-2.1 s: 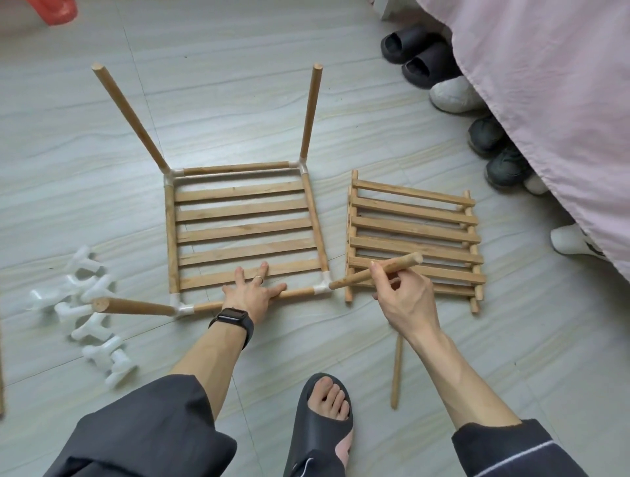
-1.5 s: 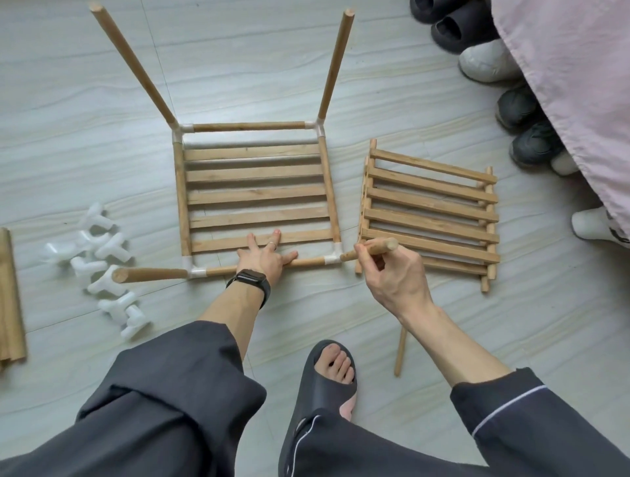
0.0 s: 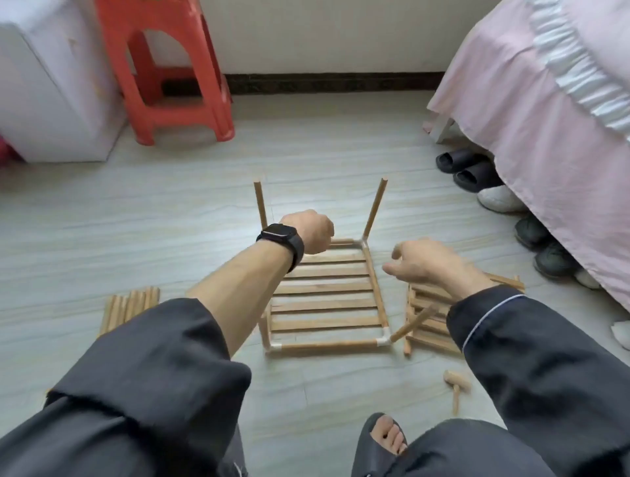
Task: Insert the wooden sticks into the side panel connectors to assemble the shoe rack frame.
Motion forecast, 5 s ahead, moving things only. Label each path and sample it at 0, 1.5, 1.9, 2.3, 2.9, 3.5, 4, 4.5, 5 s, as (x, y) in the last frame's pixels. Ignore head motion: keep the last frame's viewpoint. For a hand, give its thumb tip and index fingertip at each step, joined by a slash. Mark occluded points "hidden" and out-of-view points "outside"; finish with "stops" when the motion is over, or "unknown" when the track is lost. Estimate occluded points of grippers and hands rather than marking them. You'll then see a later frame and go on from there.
white plastic connector: hidden (211, 355) (179, 274) (225, 155) (271, 185) (263, 183) (265, 170) (262, 176) (265, 177)
white plastic connector: hidden (218, 377) (181, 295) (300, 134) (315, 184) (289, 192) (295, 175) (281, 184) (290, 175)
left hand: (323, 234)/(328, 236) (209, 357)/(210, 349) (185, 281)/(187, 272) (234, 165)/(233, 153) (277, 190)/(263, 177) (272, 187)/(257, 169) (253, 184)/(249, 176) (254, 170)/(266, 180) (257, 167)/(267, 176)
right hand: (382, 264)/(396, 260) (232, 373)/(228, 365) (179, 298)/(187, 288) (289, 136)/(299, 135) (308, 176)/(307, 182) (272, 178)/(272, 182) (272, 166)/(276, 171) (260, 174)/(264, 187) (271, 167)/(273, 169)

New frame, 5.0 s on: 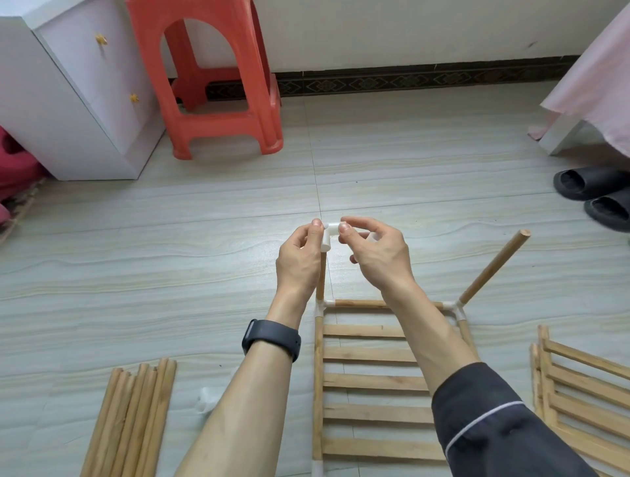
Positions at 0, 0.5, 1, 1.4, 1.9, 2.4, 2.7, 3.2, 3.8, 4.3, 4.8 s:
white plastic connector: (373, 237) (521, 216) (538, 230) (530, 220) (542, 223) (535, 233) (536, 232) (534, 233) (544, 248) stops
left hand: (317, 217)/(332, 230) (475, 198)/(466, 174) (538, 236)/(520, 228) (538, 223)/(531, 199) (545, 227)/(547, 206) (535, 241)/(535, 217) (535, 238)/(536, 217) (561, 245)/(529, 216) (533, 250)/(541, 214) (241, 395)/(253, 353) outside/(181, 458)
right hand: (341, 220)/(343, 222) (536, 190)/(501, 210) (581, 229)/(573, 232) (526, 242)/(517, 248) (523, 247)/(509, 255) (522, 246)/(506, 252) (510, 259)/(503, 263) (512, 259)/(504, 256) (544, 291)/(540, 301) (307, 459)/(303, 429) outside

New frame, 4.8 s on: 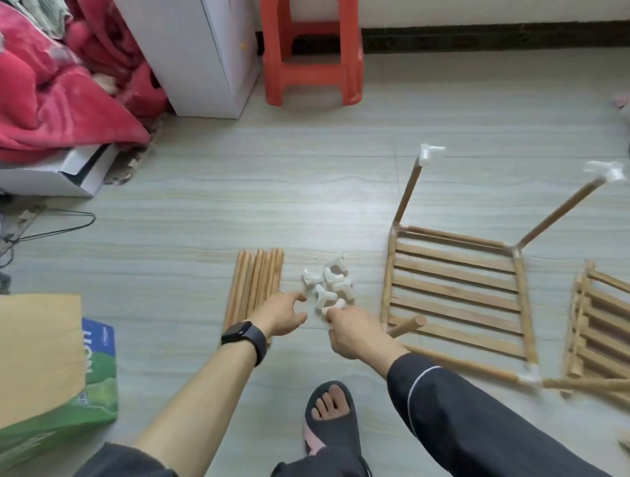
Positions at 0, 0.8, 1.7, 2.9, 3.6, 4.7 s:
white plastic connector: (324, 296) (313, 299) (442, 293) (441, 309) (443, 306) (438, 312)
white plastic connector: (335, 308) (333, 304) (533, 292) (485, 334) (475, 316) (482, 308)
left hand: (303, 314)/(304, 298) (313, 310)/(314, 301) (444, 301)/(444, 283) (433, 315)/(431, 283) (450, 291)/(446, 300) (435, 298)/(419, 310)
right hand: (334, 328)/(330, 317) (342, 314)/(335, 302) (528, 291)/(510, 268) (448, 310)/(443, 304) (444, 298)/(434, 292) (437, 303)/(435, 293)

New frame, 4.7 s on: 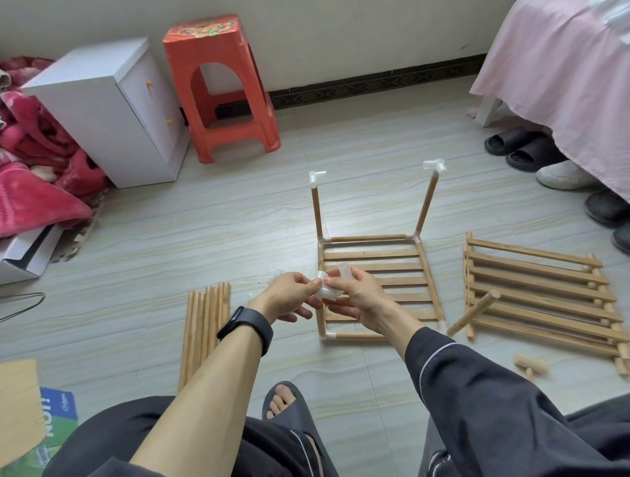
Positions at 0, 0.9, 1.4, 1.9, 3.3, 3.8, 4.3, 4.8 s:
white plastic connector: (326, 286) (322, 289) (324, 292) (324, 292) (324, 292) (324, 292) (324, 292) (318, 275)
white plastic connector: (345, 272) (352, 282) (401, 205) (480, 273) (472, 286) (469, 291) (450, 277) (450, 277)
left hand: (321, 276)/(316, 289) (324, 287)/(322, 295) (359, 254)/(356, 236) (485, 281)/(483, 270) (505, 284)/(486, 273) (498, 286)/(480, 279) (397, 254)/(391, 240) (313, 257)/(298, 252)
right hand: (322, 279)/(326, 275) (325, 291)/(336, 287) (387, 211)/(393, 202) (504, 263)/(489, 250) (495, 299)/(488, 296) (494, 304)/(488, 302) (473, 292)/(475, 287) (419, 273)/(424, 263)

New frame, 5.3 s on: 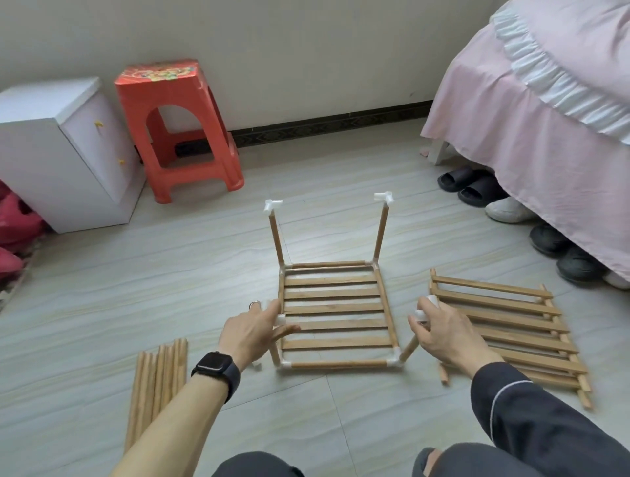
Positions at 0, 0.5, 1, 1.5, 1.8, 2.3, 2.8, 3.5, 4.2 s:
white plastic connector: (277, 319) (283, 313) (289, 305) (283, 304) stops
white plastic connector: (425, 309) (424, 307) (431, 302) hidden hidden hidden hidden (439, 294) (439, 294)
wooden stick: (135, 400) (135, 400) (135, 400) (135, 400) (135, 400) (135, 420) (145, 329) (381, 307) (377, 314)
left hand: (298, 324)/(273, 314) (299, 311)/(274, 315) (311, 306)/(290, 302) (204, 302)/(198, 295) (140, 396)/(135, 395) (141, 437)/(129, 442) (137, 364)/(135, 362) (283, 288)/(279, 307) (283, 297)/(283, 308)
right hand: (410, 316)/(425, 320) (416, 311)/(426, 317) (417, 317)/(420, 306) (242, 254)/(244, 245) (192, 348)/(194, 344) (227, 426)/(204, 401) (165, 364)/(169, 344) (346, 305)/(354, 306) (348, 314)/(355, 309)

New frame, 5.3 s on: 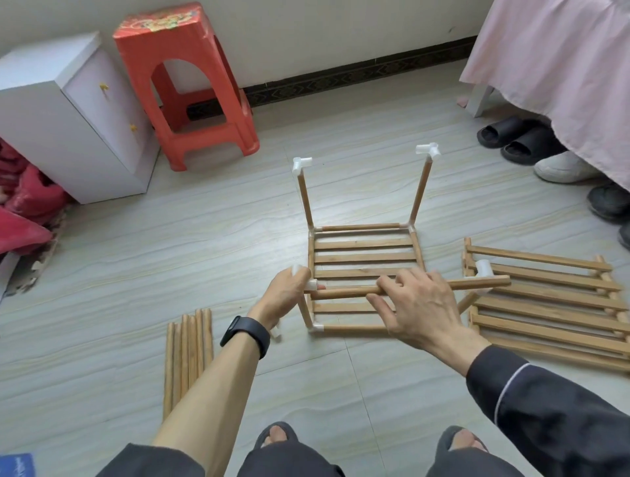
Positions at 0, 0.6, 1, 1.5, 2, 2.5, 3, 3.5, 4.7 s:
white plastic connector: (307, 282) (305, 285) (301, 281) (307, 282) (314, 284) (314, 284) (314, 284) (314, 284) (318, 293)
white plastic connector: (482, 275) (482, 275) (482, 275) (482, 275) (492, 259) (493, 265) (483, 265) (482, 262) (486, 258)
wooden stick: (411, 288) (403, 294) (393, 277) (397, 282) (401, 278) (402, 272) (405, 279) (398, 279) (398, 279)
left hand: (307, 273)/(309, 280) (305, 277)/(303, 283) (298, 271)/(296, 279) (433, 258)/(416, 255) (479, 263)/(476, 288) (464, 254)/(465, 273) (475, 268)/(459, 284) (342, 239)/(333, 240) (310, 262)/(307, 277)
right hand: (371, 294)/(386, 293) (369, 294)/(380, 295) (353, 280)/(364, 279) (495, 246)/(503, 242) (488, 252)/(478, 274) (494, 255)/(481, 279) (486, 254)/(463, 258) (486, 250)/(458, 260) (488, 255)/(493, 250)

